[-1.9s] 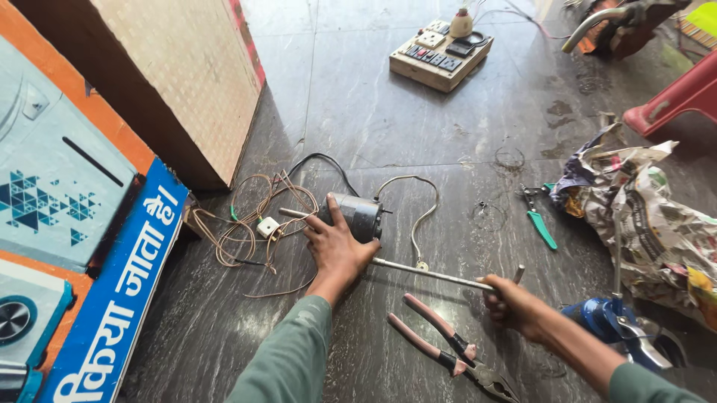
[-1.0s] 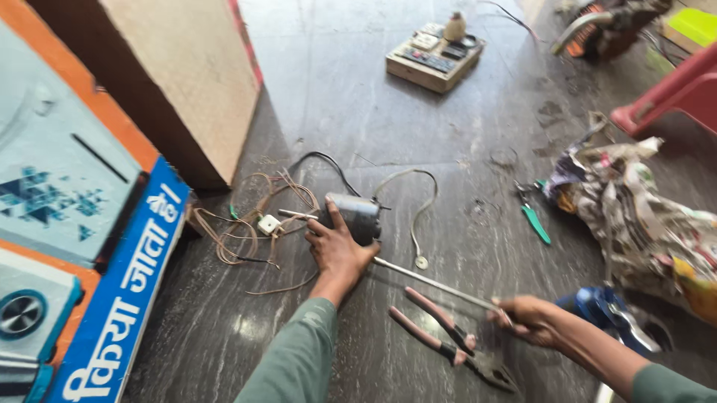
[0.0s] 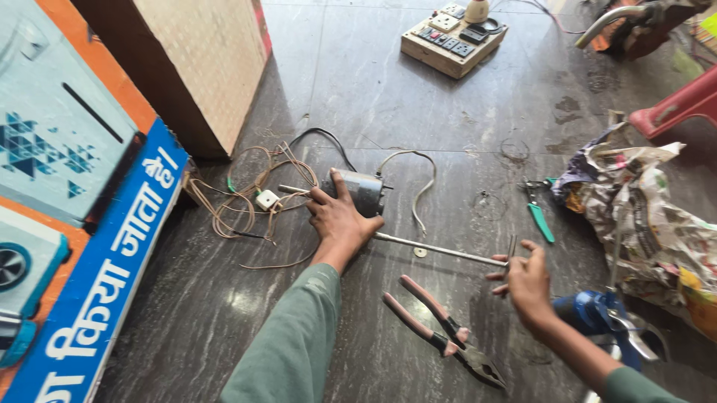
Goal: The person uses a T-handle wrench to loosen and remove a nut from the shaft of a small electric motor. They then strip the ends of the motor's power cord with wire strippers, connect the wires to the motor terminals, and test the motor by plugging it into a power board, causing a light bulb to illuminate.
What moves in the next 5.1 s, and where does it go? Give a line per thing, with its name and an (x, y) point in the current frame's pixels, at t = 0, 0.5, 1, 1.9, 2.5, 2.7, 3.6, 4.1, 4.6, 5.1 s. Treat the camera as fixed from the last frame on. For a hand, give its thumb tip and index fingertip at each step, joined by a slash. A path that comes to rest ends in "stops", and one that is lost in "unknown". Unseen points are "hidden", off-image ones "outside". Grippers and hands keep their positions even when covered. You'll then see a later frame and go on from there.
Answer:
black electric motor: (354, 195) (367, 199) (368, 184) (359, 179) (357, 182) (341, 195) stops
steel T-handle wrench: (446, 251) (458, 264) (468, 216) (449, 223) (438, 260) (478, 252) (478, 276) (472, 287) (519, 292) (477, 274)
left hand: (382, 221)/(331, 167) (391, 230)/(342, 171) (386, 195)/(339, 148) (378, 197)/(336, 142) (374, 213)/(333, 152) (379, 216)/(342, 227) (390, 168)/(409, 178) (390, 183)/(407, 189) (340, 161)/(356, 167) (367, 179)/(381, 177)
right hand: (517, 258)/(524, 242) (534, 282)/(541, 246) (501, 238)/(519, 200) (503, 207)/(478, 222) (471, 287)/(465, 276) (515, 283)/(505, 290) (488, 304)/(500, 333) (492, 320)/(488, 340) (562, 354)/(550, 371) (509, 317)/(505, 337)

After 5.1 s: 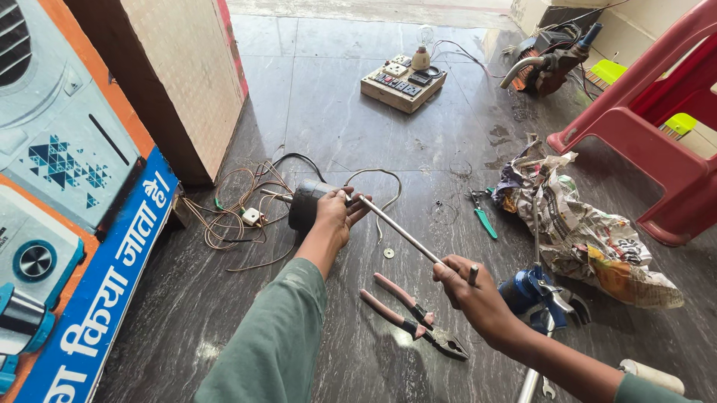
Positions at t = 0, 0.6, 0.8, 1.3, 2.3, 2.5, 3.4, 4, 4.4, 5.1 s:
black electric motor: (315, 207) (315, 207) (315, 207) (315, 207) (315, 207) (315, 207) (319, 202) (323, 196) (325, 195) (320, 200)
steel T-handle wrench: (414, 243) (408, 246) (400, 255) (396, 265) (395, 259) (393, 254) (392, 258) (387, 253) (386, 259) (396, 264)
left hand: (339, 191)/(350, 190) (344, 194)/(354, 195) (340, 212)/(348, 211) (343, 245)/(351, 244) (339, 244)/(349, 242) (342, 244)/(347, 242) (349, 222)/(298, 182) (342, 210)/(304, 178) (345, 207)/(306, 172) (350, 206)/(287, 223)
right hand: (436, 268)/(436, 284) (432, 267)/(431, 283) (427, 275)/(424, 290) (428, 280)/(421, 285) (428, 265)/(427, 270) (430, 262)/(433, 265) (448, 284)/(435, 254) (417, 264)/(424, 273) (420, 281)/(431, 286) (416, 279)/(429, 283)

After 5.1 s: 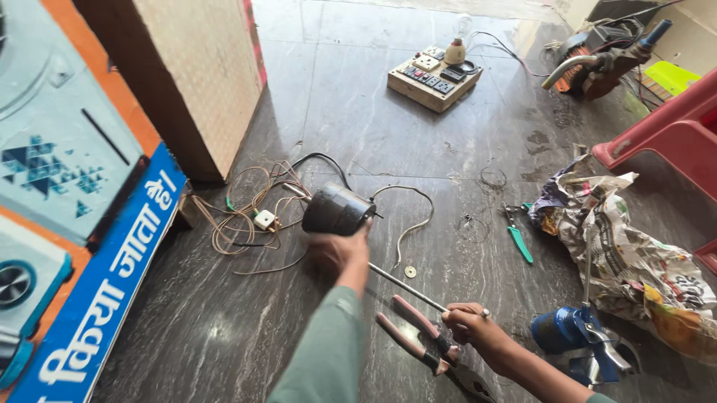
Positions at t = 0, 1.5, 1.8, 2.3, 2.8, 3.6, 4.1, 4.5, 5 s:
steel T-handle wrench: (420, 297) (435, 263) (433, 260) (438, 260) (434, 258) (446, 307) (426, 283) (421, 281) (419, 283)
left hand: (371, 222)/(298, 238) (364, 224)/(376, 218) (364, 223)/(378, 219) (383, 218)/(330, 178) (379, 219)/(333, 180) (376, 277)/(378, 279) (378, 263)/(378, 252) (368, 264)/(372, 255) (355, 261)/(354, 263)
right hand: (443, 317)/(458, 324) (466, 291)/(467, 299) (468, 289)/(468, 290) (460, 285)/(463, 293) (461, 285)/(473, 295) (481, 330)/(487, 332) (456, 309)/(463, 313) (451, 309)/(457, 312) (442, 306)/(445, 317)

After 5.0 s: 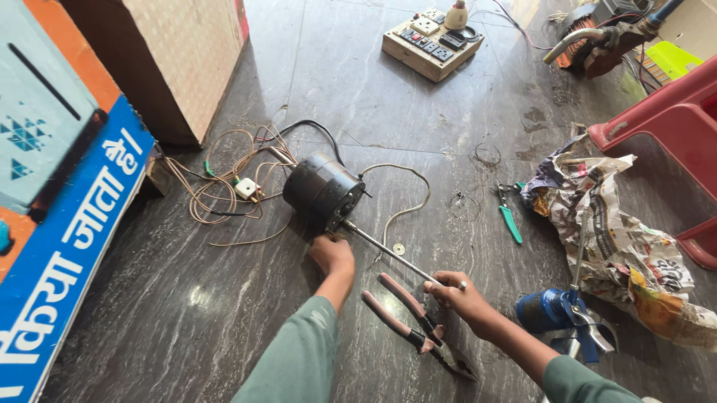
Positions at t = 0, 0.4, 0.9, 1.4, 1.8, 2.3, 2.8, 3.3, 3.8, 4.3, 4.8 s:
black electric motor: (323, 191) (331, 199) (321, 189) (323, 185) (323, 185) (321, 192) (325, 198) (320, 202) (318, 199) (319, 214) (355, 239)
steel T-handle wrench: (403, 262) (399, 262) (398, 256) (399, 249) (401, 246) (400, 246) (431, 289) (431, 305) stops
thin power cord with white plug: (245, 188) (245, 188) (245, 188) (245, 188) (245, 188) (245, 188) (245, 188) (245, 188) (245, 188) (245, 188) (311, 186)
left hand: (338, 236)/(337, 238) (360, 178)/(320, 130) (353, 193)/(329, 165) (349, 193)/(326, 165) (351, 185)/(330, 165) (334, 182)/(326, 169) (358, 223)/(327, 169) (333, 237)/(311, 170) (337, 226)/(276, 179) (335, 249)/(287, 190) (335, 276)/(333, 212)
right hand: (425, 286)/(427, 296) (425, 285)/(429, 290) (432, 275)/(434, 290) (447, 256)/(439, 272) (446, 259)/(443, 268) (446, 258)/(446, 270) (476, 307)/(477, 306) (417, 270)/(443, 233) (345, 307)/(340, 258) (327, 199)/(325, 178) (335, 194)/(350, 175)

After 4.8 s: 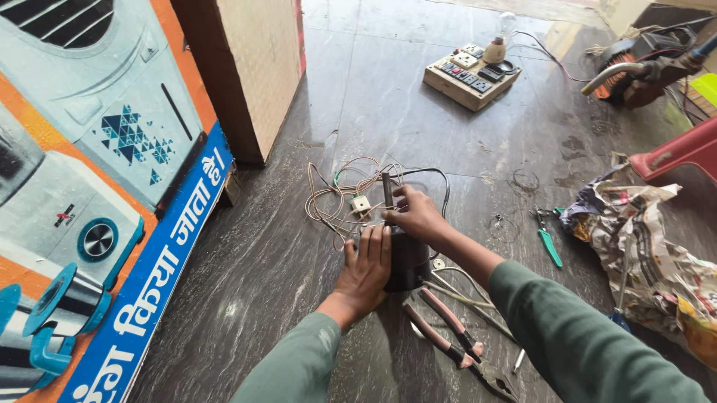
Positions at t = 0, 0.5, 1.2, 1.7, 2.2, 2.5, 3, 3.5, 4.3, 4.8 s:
black electric motor: (401, 255) (394, 261) (395, 281) (402, 293) (410, 265) (412, 270) stops
left hand: (383, 288)/(385, 228) (368, 290)/(379, 239) (402, 312)/(383, 248) (421, 314)/(398, 245) (429, 275)/(407, 212) (434, 278)/(406, 214) (436, 281)/(405, 214) (437, 278)/(407, 215) (436, 285)/(410, 222) (436, 285)/(412, 217)
right hand: (384, 213)/(398, 196) (376, 153)/(382, 137) (383, 204)/(393, 226) (392, 237)/(388, 258) (405, 204)/(401, 224) (406, 216)/(418, 227) (418, 228)/(426, 222) (418, 226)/(426, 221) (412, 230)/(422, 226) (424, 222)/(418, 212)

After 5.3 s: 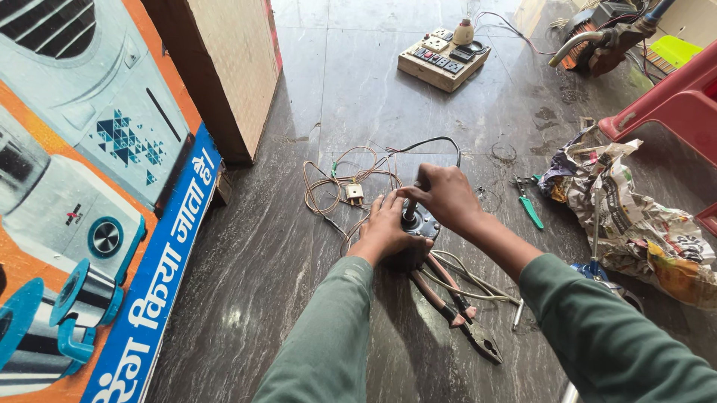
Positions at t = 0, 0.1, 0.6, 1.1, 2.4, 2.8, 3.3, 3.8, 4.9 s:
left hand: (429, 248)/(399, 193) (429, 249)/(399, 192) (429, 248)/(398, 192) (431, 247)/(398, 193) (429, 247)/(398, 197) (429, 246)/(398, 191) (430, 247)/(398, 192) (427, 247)/(397, 191) (334, 213)/(322, 211)
right hand: (403, 190)/(424, 185) (401, 195)/(404, 175) (414, 197)/(413, 192) (411, 202)/(412, 193) (406, 194)/(404, 193) (412, 194)/(417, 187) (412, 195)/(414, 187) (413, 189)/(414, 187) (408, 216)/(401, 207)

